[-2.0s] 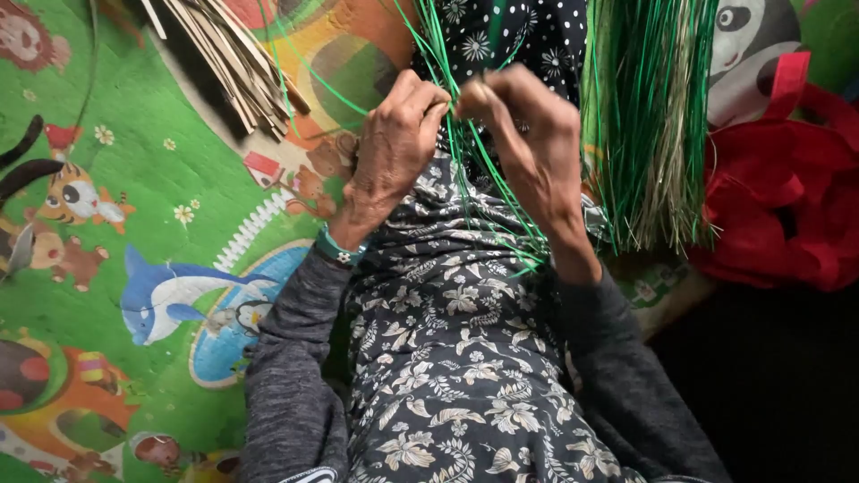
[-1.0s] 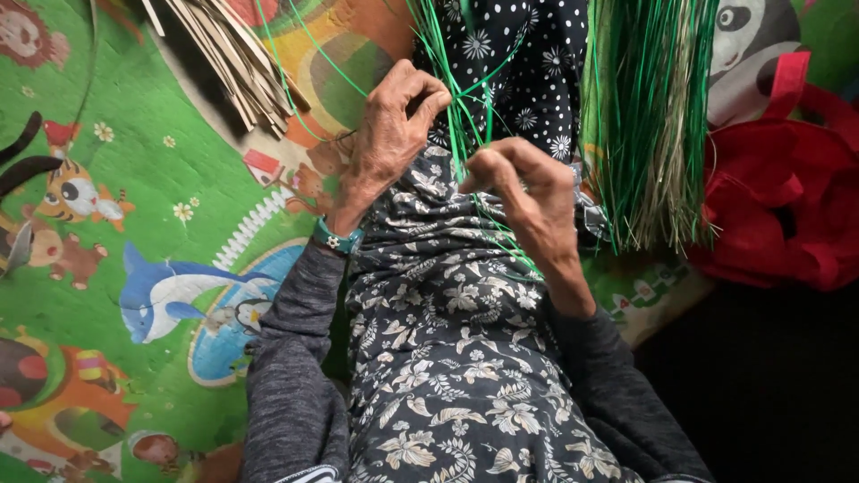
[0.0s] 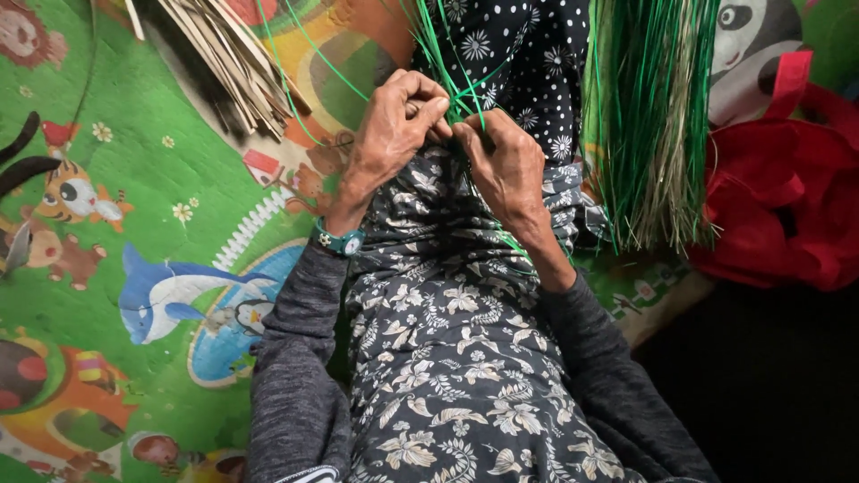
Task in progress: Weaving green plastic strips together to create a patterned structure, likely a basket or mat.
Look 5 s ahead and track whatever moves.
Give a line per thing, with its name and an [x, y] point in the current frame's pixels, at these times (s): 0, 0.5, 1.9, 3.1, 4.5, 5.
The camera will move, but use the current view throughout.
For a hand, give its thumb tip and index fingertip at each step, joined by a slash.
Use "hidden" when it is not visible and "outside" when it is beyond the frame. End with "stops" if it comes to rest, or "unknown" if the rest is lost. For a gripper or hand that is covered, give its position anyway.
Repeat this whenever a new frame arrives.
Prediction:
woven bunch of green plastic strips: [454, 101] [449, 99] [439, 90] [447, 97] [439, 100] [438, 92]
left hand: [445, 105]/[442, 105] [442, 105]/[447, 98] [439, 104]/[436, 101] [439, 97]/[430, 101] [424, 85]/[416, 90] [441, 90]/[428, 93]
right hand: [460, 131]/[468, 138] [453, 107]/[449, 121] [435, 97]/[442, 93] [457, 115]/[466, 111] [460, 74]/[458, 80] [603, 172]/[624, 144]

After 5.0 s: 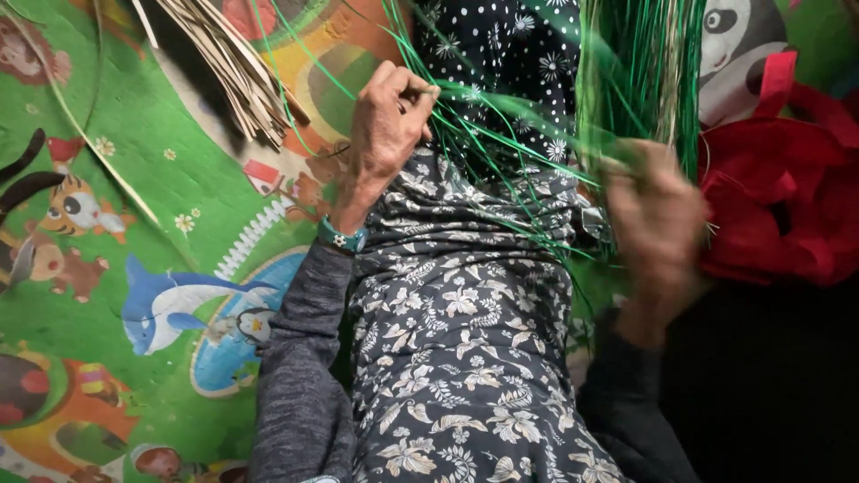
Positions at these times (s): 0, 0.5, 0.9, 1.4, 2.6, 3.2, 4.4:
woven bunch of green plastic strips: [435, 99] [452, 104] [448, 110] [442, 97] [431, 79] stops
single green plastic strip: hidden hidden hidden hidden hidden [623, 48] [651, 14]
left hand: [439, 96]/[426, 100] [451, 94]/[434, 101] [451, 98]/[437, 104] [453, 88]/[445, 76] outside [500, 30]/outside [666, 3]/[653, 20]
right hand: [605, 174]/[625, 145] [518, 201]/[513, 169] [483, 173]/[492, 150] [581, 272]/[570, 299] [592, 36]/[596, 47] [628, 37]/[626, 37] [677, 34]/[685, 25]

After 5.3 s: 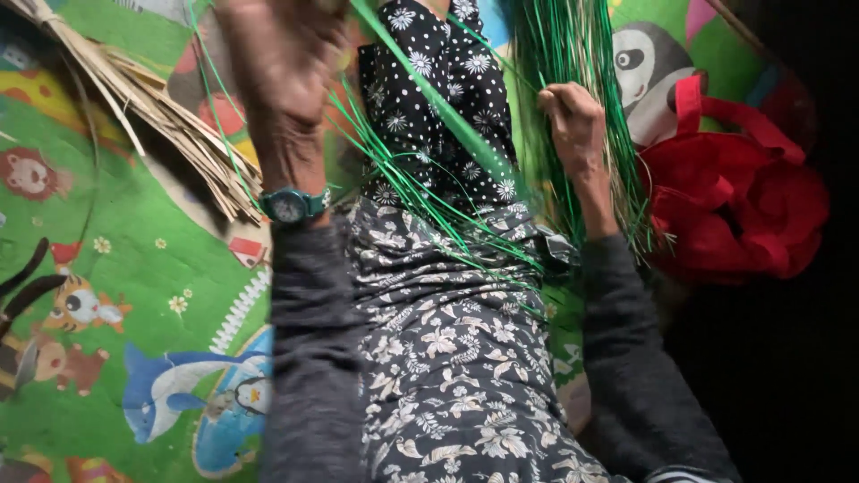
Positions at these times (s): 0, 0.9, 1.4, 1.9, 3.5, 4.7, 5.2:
woven bunch of green plastic strips: [378, 154] [378, 154] [378, 154] [378, 154] [378, 154] [373, 177] [374, 175]
single green plastic strip: [436, 102] [415, 185] [428, 209] [424, 192] [344, 179] [376, 168] [367, 159]
right hand: [543, 90]/[545, 93] [510, 287]/[497, 270] [555, 309]/[538, 296] [592, 312]/[578, 296] [369, 178]/[358, 172] [408, 130]/[419, 138] [374, 177]/[360, 173]

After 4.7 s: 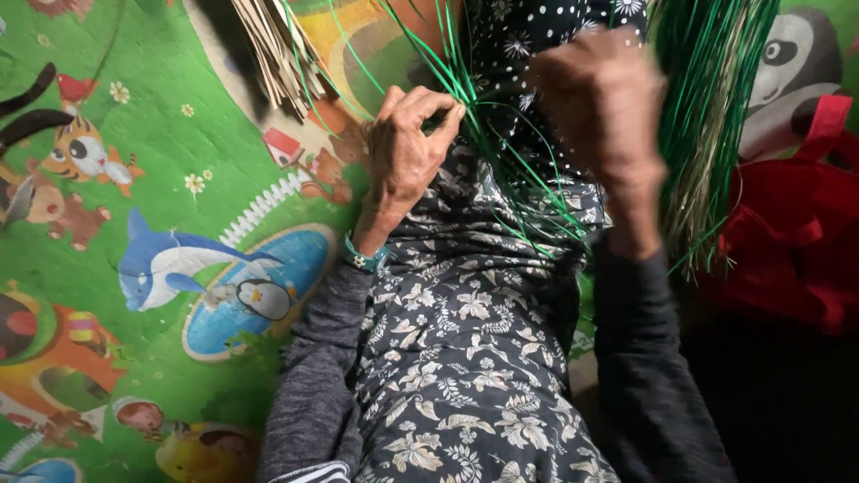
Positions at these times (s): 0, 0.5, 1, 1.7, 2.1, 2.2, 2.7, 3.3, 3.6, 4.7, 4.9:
woven bunch of green plastic strips: [468, 107] [470, 107] [473, 108] [468, 100] [479, 107] [483, 109] [486, 107] [491, 113] [490, 120] [489, 117] [483, 115]
left hand: [459, 109]/[455, 110] [461, 114]/[458, 113] [466, 113]/[463, 113] [460, 126]/[467, 107] [466, 114]/[471, 110] [472, 113]/[470, 114] [472, 113]/[471, 115] [471, 113]/[460, 112] [472, 109]/[460, 110] [484, 122]/[465, 115] [480, 116]/[466, 118]
right hand: [550, 69]/[559, 84] [494, 114]/[482, 104] [484, 120]/[484, 99] [476, 105]/[476, 92] [479, 125]/[477, 115] [489, 133]/[480, 118] [492, 132]/[488, 119] [469, 66]/[466, 58] unknown

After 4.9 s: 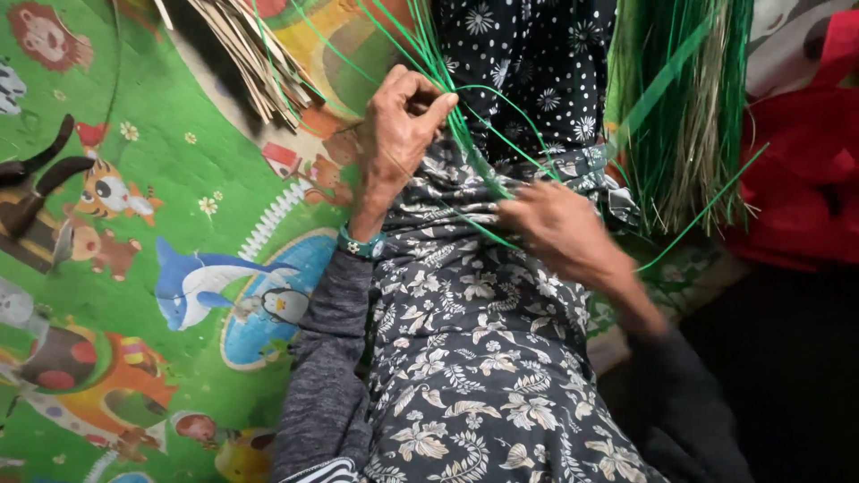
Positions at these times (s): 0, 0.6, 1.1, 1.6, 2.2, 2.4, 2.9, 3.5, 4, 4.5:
woven bunch of green plastic strips: [451, 99] [465, 98] [464, 81] [463, 89] [463, 85] [462, 86] [460, 98] [479, 94] stops
left hand: [454, 101]/[440, 105] [464, 97]/[450, 102] [453, 85]/[437, 98] [451, 100]/[455, 87] [451, 77]/[451, 70] [446, 72]/[427, 68] [451, 44]/[444, 5] outside [466, 63]/[465, 64] [480, 66]/[464, 67]
right hand: [514, 204]/[508, 222] [576, 171]/[597, 167] [484, 75]/[452, 103] [478, 84]/[475, 117] [476, 86]/[475, 121] [474, 86]/[472, 121] [471, 110]/[474, 120] [486, 103]/[489, 126] stops

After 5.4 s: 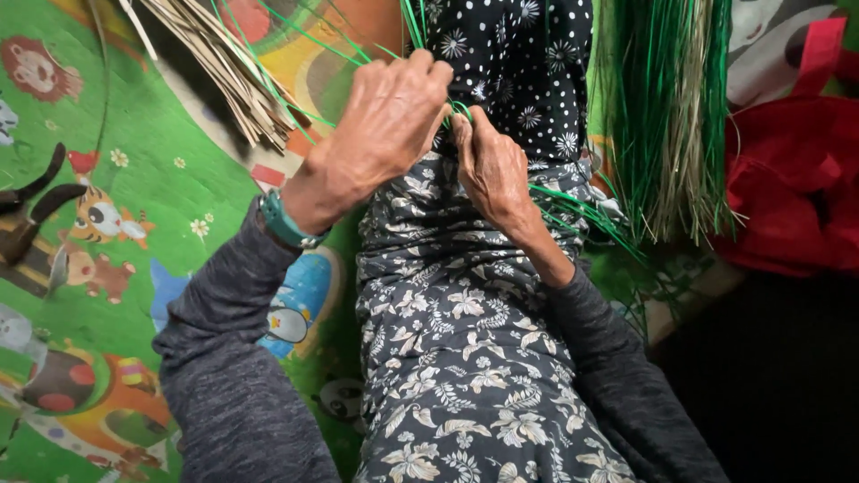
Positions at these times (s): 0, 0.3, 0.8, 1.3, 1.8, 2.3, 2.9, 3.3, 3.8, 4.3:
woven bunch of green plastic strips: [454, 111] [443, 118] [442, 117] [447, 117] [444, 116] [440, 115] [417, 116] [408, 118] [438, 122] [436, 121]
left hand: [435, 99]/[431, 91] [421, 111]/[413, 121] [432, 127]/[426, 114] [444, 124]/[425, 127] [437, 118]/[421, 127] [424, 124]/[423, 114] [424, 128]/[413, 118] [422, 129]/[412, 104] [424, 125]/[420, 123] [430, 118]/[417, 126]
right hand: [458, 125]/[466, 133] [456, 124]/[463, 141] [453, 126]/[458, 138] [456, 132]/[459, 138] [451, 131]/[458, 138] [454, 119]/[459, 146] [415, 99]/[419, 100] [393, 92]/[397, 93] [468, 141]/[463, 145] [484, 174]/[483, 173]

